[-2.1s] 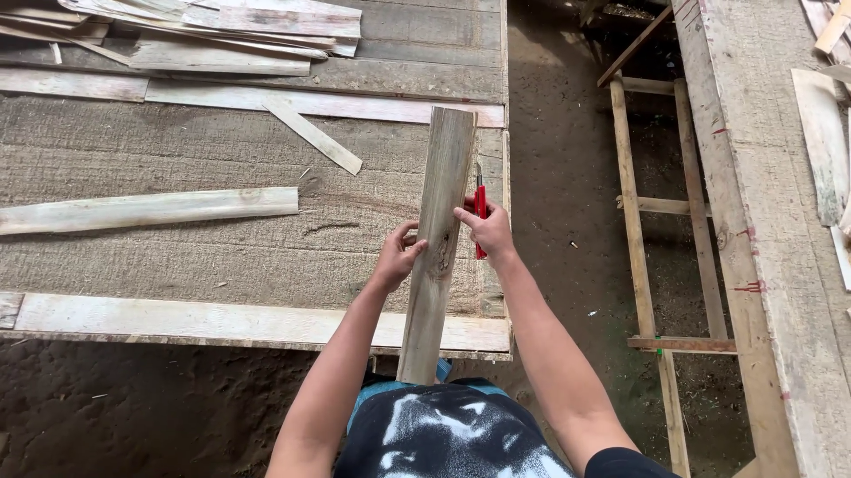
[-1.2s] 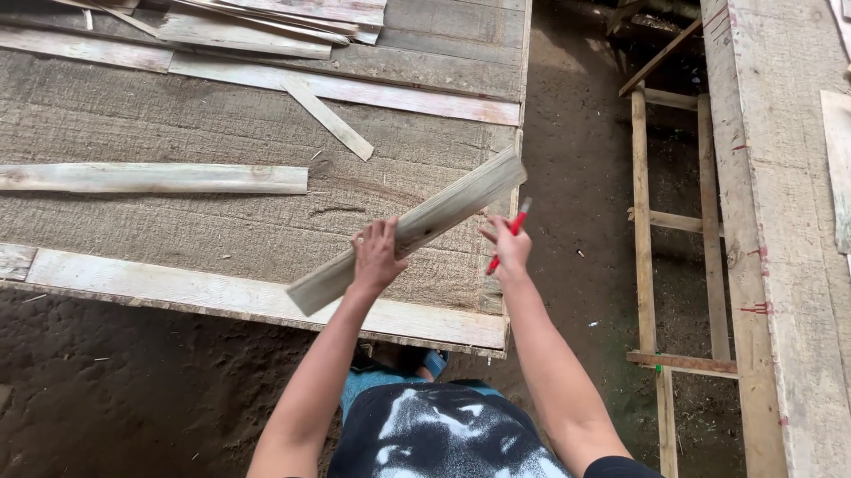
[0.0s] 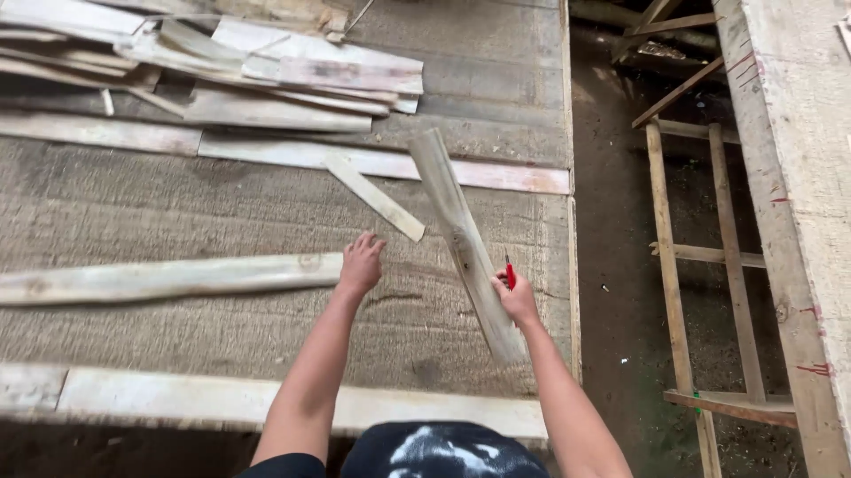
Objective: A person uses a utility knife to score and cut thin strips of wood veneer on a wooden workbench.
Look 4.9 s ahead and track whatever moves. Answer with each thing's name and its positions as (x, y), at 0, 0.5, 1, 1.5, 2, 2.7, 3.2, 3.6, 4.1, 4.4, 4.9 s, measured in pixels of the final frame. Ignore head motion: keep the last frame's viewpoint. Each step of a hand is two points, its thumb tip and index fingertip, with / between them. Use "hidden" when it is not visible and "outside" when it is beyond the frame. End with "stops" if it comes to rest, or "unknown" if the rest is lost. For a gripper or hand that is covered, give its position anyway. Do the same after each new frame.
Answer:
wide veneer strip with a knot: (465, 248) (476, 234) (435, 247) (413, 273) (407, 273) stops
red utility knife: (511, 278) (512, 267) (473, 272) (451, 295) (462, 299) (428, 251) (417, 228) (414, 233) (417, 245) (419, 252) (426, 270)
short narrow veneer strip: (375, 198) (372, 191) (322, 226) (280, 295) stops
left hand: (376, 262)/(385, 245) (384, 213)/(398, 204) (349, 246)/(357, 227) (331, 303)/(327, 282) (416, 294)/(413, 267) (424, 303)/(410, 258) stops
right hand: (491, 277)/(494, 275) (496, 265)/(498, 264) (459, 272)/(461, 270) (433, 297)/(435, 295) (444, 295)/(449, 299) (419, 261)/(429, 265) (409, 240)/(421, 240) (407, 246)/(417, 244) (409, 260)/(421, 254) (415, 268)/(425, 264) (417, 289)/(428, 284)

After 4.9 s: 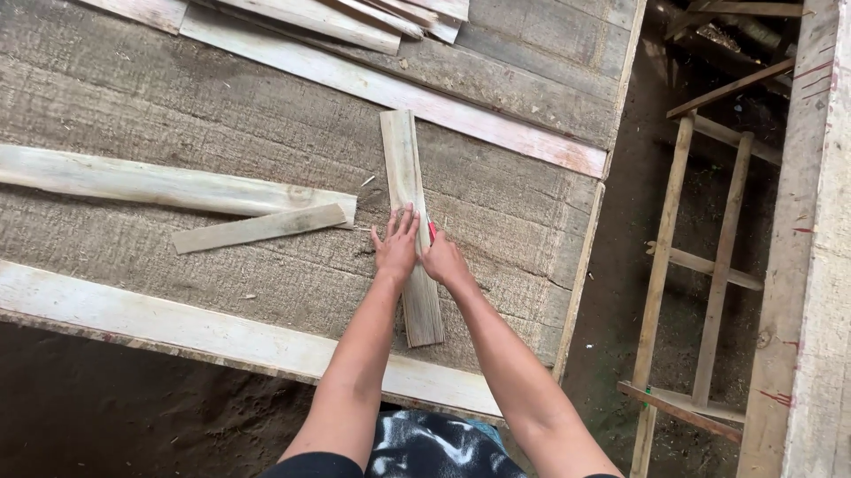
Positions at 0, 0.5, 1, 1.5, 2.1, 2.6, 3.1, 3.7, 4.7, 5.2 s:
red utility knife: (433, 232) (440, 243) (440, 226) (436, 237) (437, 219) (433, 220) (436, 243) (447, 253) (436, 256) (438, 269)
left hand: (418, 261)/(418, 215) (421, 262)/(421, 222) (422, 261)/(423, 222) (418, 260)/(422, 222) (420, 261)/(421, 223) (420, 261)/(421, 223) (421, 260)/(422, 222) (422, 260)/(424, 223) (421, 272)/(425, 242) (422, 274)/(427, 241)
right hand: (421, 252)/(432, 247) (432, 253)/(436, 257) (434, 241)/(439, 240) (424, 251)/(434, 248) (428, 234)/(436, 232) (423, 228)/(433, 232) (421, 258)/(437, 254) (437, 247)/(441, 260) (429, 270)/(435, 270) (433, 281)/(435, 283)

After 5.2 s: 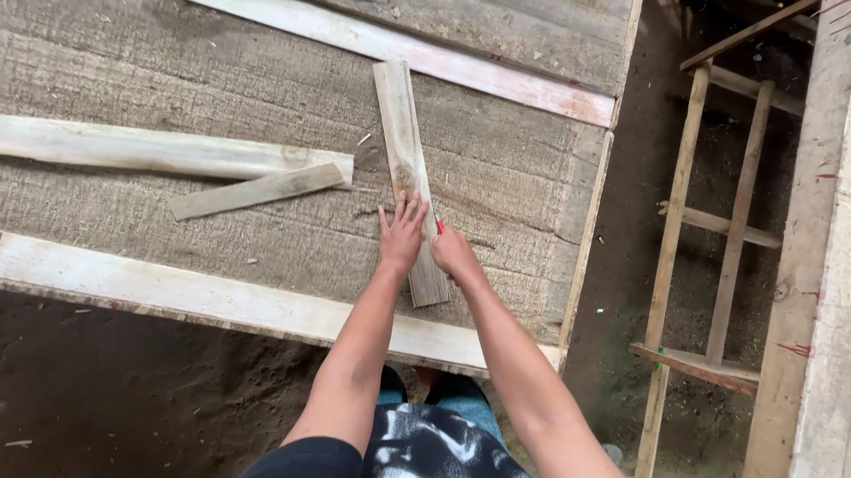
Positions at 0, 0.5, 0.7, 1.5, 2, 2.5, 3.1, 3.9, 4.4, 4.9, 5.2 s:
wide veneer strip with a knot: (410, 183) (410, 183) (410, 183) (410, 183) (410, 183) (410, 183) (410, 183) (410, 183) (416, 189) (415, 189) (423, 171)
red utility knife: (440, 228) (441, 230) (443, 239) (444, 253) (446, 267) (448, 270) (449, 288) (468, 283) (458, 286) (458, 289) (456, 273)
left hand: (424, 236)/(428, 202) (427, 249)/(429, 213) (428, 251)/(430, 215) (431, 257)/(430, 221) (431, 265)/(432, 234) (434, 274)/(435, 242) (437, 275)/(435, 243) (438, 278)/(431, 247) (436, 275)/(409, 247) (437, 272)/(410, 247) (433, 258)/(407, 229)
right hand: (436, 240)/(438, 243) (435, 242)/(438, 244) (439, 252)/(441, 256) (441, 267)/(444, 265) (440, 281)/(446, 279) (446, 281)/(454, 272) (448, 303)/(454, 299) (452, 295)/(459, 295) (444, 291)/(447, 285) (436, 294)/(441, 286) (430, 279)/(438, 271)

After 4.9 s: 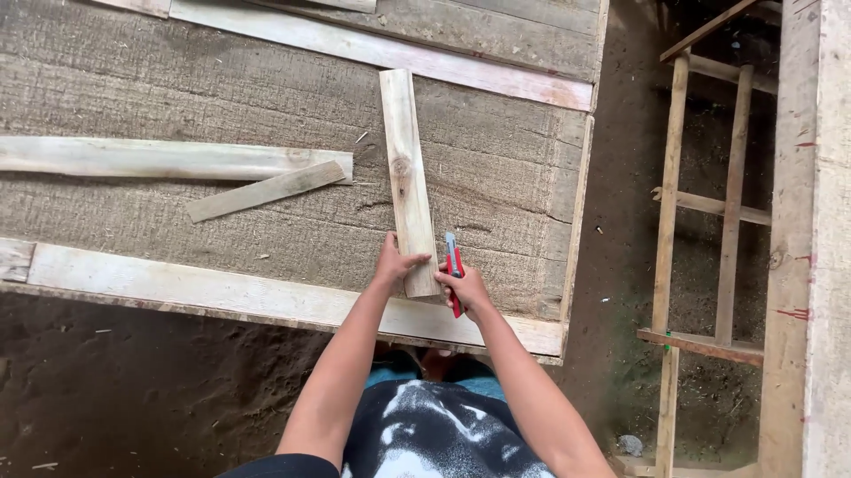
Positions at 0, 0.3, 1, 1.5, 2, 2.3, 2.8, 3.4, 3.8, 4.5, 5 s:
wide veneer strip with a knot: (407, 179) (414, 161) (380, 106) (366, 76) (387, 73) (404, 87) (467, 159) (517, 225) (537, 224) (546, 211) (547, 211)
red utility knife: (453, 271) (450, 255) (453, 225) (437, 212) (452, 116) (435, 157) (480, 222) (544, 274) (565, 275) (572, 278) (573, 278)
thin wood sliver: hidden (436, 228) (468, 211) (438, 191) (459, 78) stops
left hand: (433, 257)/(407, 237) (427, 241)/(402, 217) (398, 204)/(373, 174) (398, 166)/(370, 139) (396, 179)/(374, 143) (403, 189)/(387, 148) (436, 229)/(435, 209) (497, 281)/(492, 268) (516, 282)/(506, 259) (527, 273)/(522, 245) (530, 275)/(522, 243)
right hand: (433, 276)/(438, 270) (426, 261)/(434, 255) (431, 219)/(440, 222) (416, 218)/(423, 212) (421, 112)/(433, 116) (405, 154)/(414, 150) (454, 219)/(463, 217) (523, 273)/(528, 268) (545, 273)/(549, 270) (557, 286)/(557, 277) (559, 286)/(560, 276)

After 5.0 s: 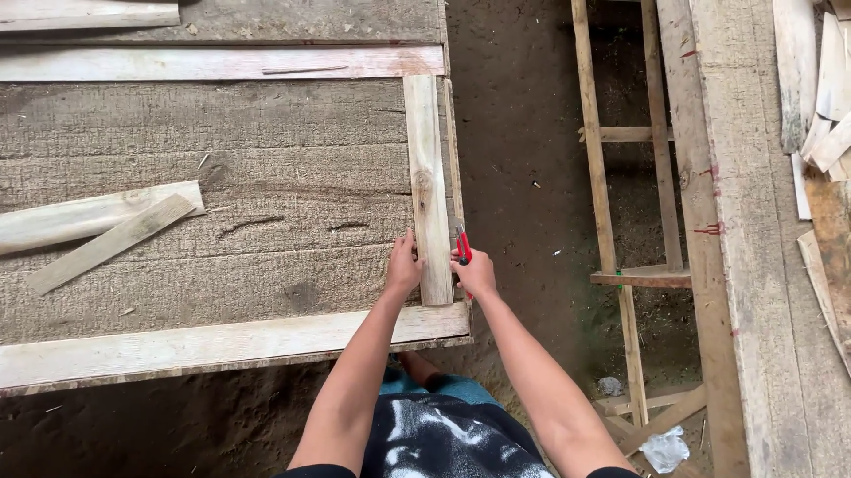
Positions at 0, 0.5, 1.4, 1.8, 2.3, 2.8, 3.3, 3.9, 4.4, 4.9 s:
wide veneer strip with a knot: (428, 190) (434, 189) (436, 191) (435, 190) (436, 189) (437, 193) (407, 197) (411, 197) (423, 196) (436, 193)
red utility knife: (464, 254) (464, 253) (460, 252) (462, 254) (465, 251) (466, 254) (446, 254) (447, 257) (460, 253) (465, 249)
left hand: (425, 260)/(411, 229) (429, 263)/(419, 229) (432, 261)/(421, 232) (433, 262)/(422, 233) (435, 263)/(420, 233) (433, 261)/(423, 237) (389, 240)/(385, 231) (404, 262)/(399, 238) (417, 259)/(416, 241) (423, 256)/(421, 236)
right hand: (451, 266)/(452, 255) (450, 267)/(450, 257) (449, 265)/(455, 262) (455, 266)/(460, 262) (455, 267)/(459, 263) (454, 267)/(455, 262) (430, 260)/(431, 255) (431, 270)/(434, 258) (447, 267)/(447, 257) (452, 266)/(452, 256)

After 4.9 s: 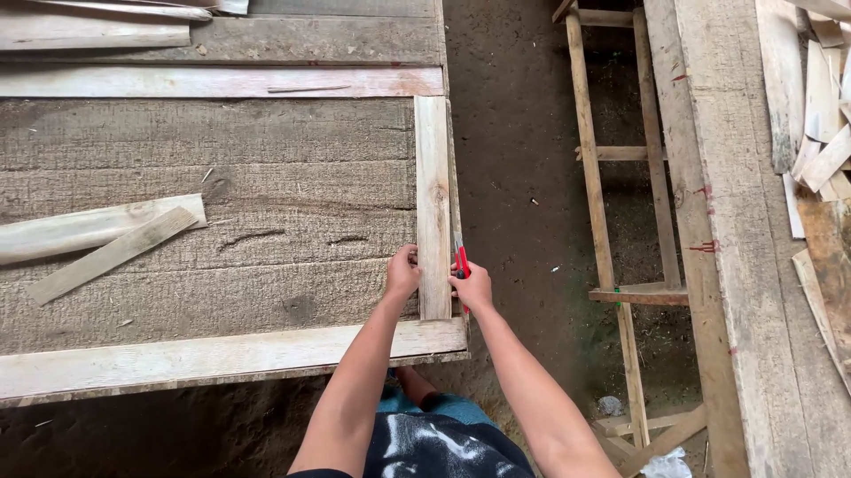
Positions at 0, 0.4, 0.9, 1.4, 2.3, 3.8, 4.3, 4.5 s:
wide veneer strip with a knot: (433, 207) (434, 206) (433, 205) (434, 207) (435, 208) (452, 191) stops
red utility knife: (461, 263) (461, 262) (454, 270) (457, 271) (457, 269) (413, 309) (336, 223) (317, 173)
left hand: (420, 269)/(418, 249) (423, 270)/(419, 246) (422, 271)/(418, 247) (425, 272)/(421, 249) (429, 273)/(424, 247) (277, 468)/(289, 460) (161, 303)/(167, 292) (142, 263)/(135, 235)
right hand: (448, 280)/(449, 269) (452, 278)/(451, 268) (449, 287)/(454, 271) (451, 286)/(454, 276) (453, 286)/(457, 275) (398, 319)/(410, 327) (325, 236)/(328, 242) (309, 180)/(310, 180)

